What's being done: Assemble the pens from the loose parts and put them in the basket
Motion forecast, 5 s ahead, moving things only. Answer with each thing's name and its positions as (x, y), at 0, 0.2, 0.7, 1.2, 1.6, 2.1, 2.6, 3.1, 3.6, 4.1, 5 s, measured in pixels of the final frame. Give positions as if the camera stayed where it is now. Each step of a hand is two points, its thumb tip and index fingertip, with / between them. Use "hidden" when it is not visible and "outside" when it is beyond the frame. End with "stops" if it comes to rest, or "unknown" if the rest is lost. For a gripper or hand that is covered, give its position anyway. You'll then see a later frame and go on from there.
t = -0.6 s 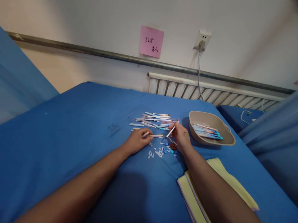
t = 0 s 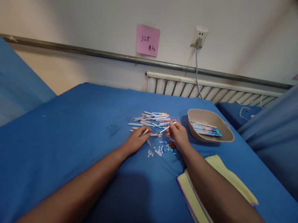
white pen refill: (168, 128) (168, 127) (167, 129) (162, 133) (155, 139) (170, 127) (167, 126) (167, 128) (166, 128) (163, 131) (163, 130)
pale pen grip barrel: (145, 132) (147, 134) (150, 137) (144, 148) (145, 149) (146, 137) (145, 135) stops
left hand: (152, 135)/(153, 135) (152, 134)/(155, 136) (155, 138)/(157, 139) (155, 140)/(159, 140) (156, 141)/(159, 136) (154, 141)/(153, 138) (155, 139)/(154, 140) (154, 135)/(152, 135) stops
right hand: (170, 122)/(169, 128) (173, 122)/(170, 126) (170, 124)/(169, 129) (165, 127)/(165, 128) (155, 135)/(153, 141) (177, 120)/(175, 126) (170, 123)/(170, 124) (171, 122)/(169, 127) (170, 123)/(169, 127) (165, 125)/(165, 129) (159, 131)/(157, 134)

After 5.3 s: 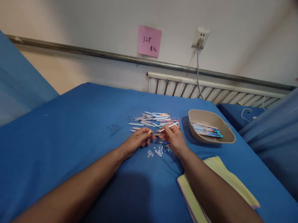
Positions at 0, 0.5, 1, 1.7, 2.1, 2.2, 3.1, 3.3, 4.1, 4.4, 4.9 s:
white pen refill: (169, 127) (169, 127) (162, 132) (158, 135) (156, 131) (154, 129) (145, 124) (143, 122) (131, 116) (135, 117) (152, 130)
pale pen grip barrel: (149, 133) (152, 137) (155, 138) (155, 138) (152, 134) (151, 132) (140, 137) (139, 135) (130, 128) (133, 130) (147, 134)
left hand: (153, 133)/(154, 135) (156, 138)/(157, 138) (158, 139)/(158, 139) (157, 138)/(159, 138) (155, 135)/(156, 136) (153, 133)/(155, 135) (146, 128)/(148, 127) (143, 126)/(146, 125) (133, 120)/(134, 118) (137, 121)/(139, 120) (151, 134)/(152, 136)
right hand: (165, 126)/(163, 129) (165, 127)/(162, 130) (164, 129)/(162, 128) (160, 130)/(161, 134) (171, 123)/(169, 125) (173, 122)/(171, 124) (167, 135)/(166, 133) (166, 134)/(165, 132) (175, 126)/(174, 125) (174, 127)/(172, 126) (168, 130)/(167, 130)

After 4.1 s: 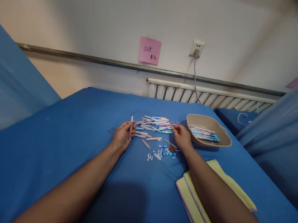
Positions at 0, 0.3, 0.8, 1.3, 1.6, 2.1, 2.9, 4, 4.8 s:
white pen refill: (132, 120) (136, 121) (152, 134) (154, 138) hidden hidden hidden hidden hidden
pale pen grip barrel: (131, 131) (134, 133) (147, 137) (150, 140) (150, 142) (149, 145) (149, 145) (150, 147) (151, 141)
light blue pen barrel: hidden hidden (163, 135) (161, 136) (157, 140) (158, 142) (158, 144) (156, 146) (158, 138)
left hand: (133, 123)/(135, 122) (138, 125)/(139, 124) (151, 137)/(151, 139) (152, 140)/(154, 142) (153, 144)/(155, 144) (154, 147)/(156, 142) (154, 147)/(157, 138) (154, 148)/(158, 136) (154, 143)/(155, 141)
right hand: (174, 130)/(173, 129) (173, 131)/(171, 129) (167, 134)/(167, 134) (165, 132)/(164, 134) (162, 137)/(159, 138) (158, 144)/(155, 142) (155, 146)/(155, 143) (155, 145)/(156, 146) (171, 127)/(165, 130)

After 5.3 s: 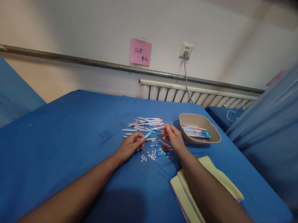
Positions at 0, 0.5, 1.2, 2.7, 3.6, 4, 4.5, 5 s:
pale pen grip barrel: (143, 139) (139, 142) (144, 142) (144, 145) (147, 148) (150, 148) (150, 141) (196, 113)
light blue pen barrel: (149, 134) (146, 134) (151, 138) (153, 143) (154, 144) (156, 144) (156, 126) (203, 112)
small blue pen cap: hidden (158, 146) (163, 137) (160, 141) (160, 141) (160, 140) (161, 119) (211, 112)
left hand: (146, 138)/(145, 141) (143, 134)/(145, 143) (148, 143)/(148, 143) (149, 147)/(149, 148) (151, 148)/(151, 152) (153, 148)/(152, 153) (157, 135)/(156, 137) (200, 115)/(198, 115)
right hand: (167, 126)/(163, 130) (160, 149)/(159, 146) (164, 137)/(163, 135) (161, 141)/(159, 141) (162, 140)/(161, 142) (161, 141)/(167, 148) (173, 129)/(165, 131) (164, 131)/(159, 135)

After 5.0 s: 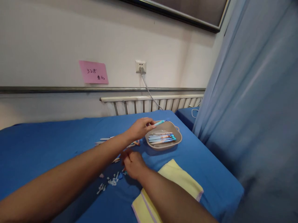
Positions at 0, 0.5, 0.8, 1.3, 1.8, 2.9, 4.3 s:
pale pen grip barrel: (153, 126) (160, 131) hidden hidden hidden hidden hidden
light blue pen barrel: (159, 123) (166, 130) (165, 133) (165, 133) hidden hidden hidden
small blue pen cap: (166, 121) (171, 130) (171, 132) hidden hidden hidden hidden
white pen refill: hidden hidden hidden hidden hidden (129, 150) (118, 156)
left hand: (156, 127)/(156, 127) (161, 132)/(161, 132) (161, 134)/(160, 134) (159, 129)/(159, 128) (71, 173)/(74, 171) (82, 178)/(87, 175) (88, 184)/(90, 183)
right hand: (123, 154)/(120, 159) (119, 164)/(114, 161) (120, 165)/(111, 161) (120, 165)/(115, 164) (126, 155)/(125, 161) (130, 156)/(133, 157) (116, 165)/(119, 168)

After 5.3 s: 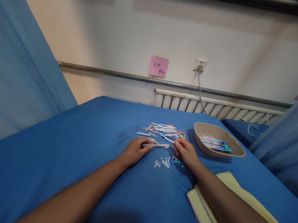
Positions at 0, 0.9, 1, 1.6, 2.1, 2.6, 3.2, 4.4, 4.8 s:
white pen refill: (170, 141) (184, 137) (185, 137) (178, 140) (179, 139) (176, 141) stops
left hand: (153, 146)/(154, 147) (148, 138)/(147, 136) (144, 134)/(143, 134) (147, 139)/(148, 139) (146, 133)/(147, 132) (151, 139)/(153, 140) (145, 133)/(146, 131) (164, 142)/(160, 143) (165, 143)/(161, 145)
right hand: (175, 141)/(176, 148) (187, 136)/(187, 136) (187, 135)/(187, 136) (183, 135)/(180, 138) (182, 135)/(179, 139) (181, 135)/(178, 140) stops

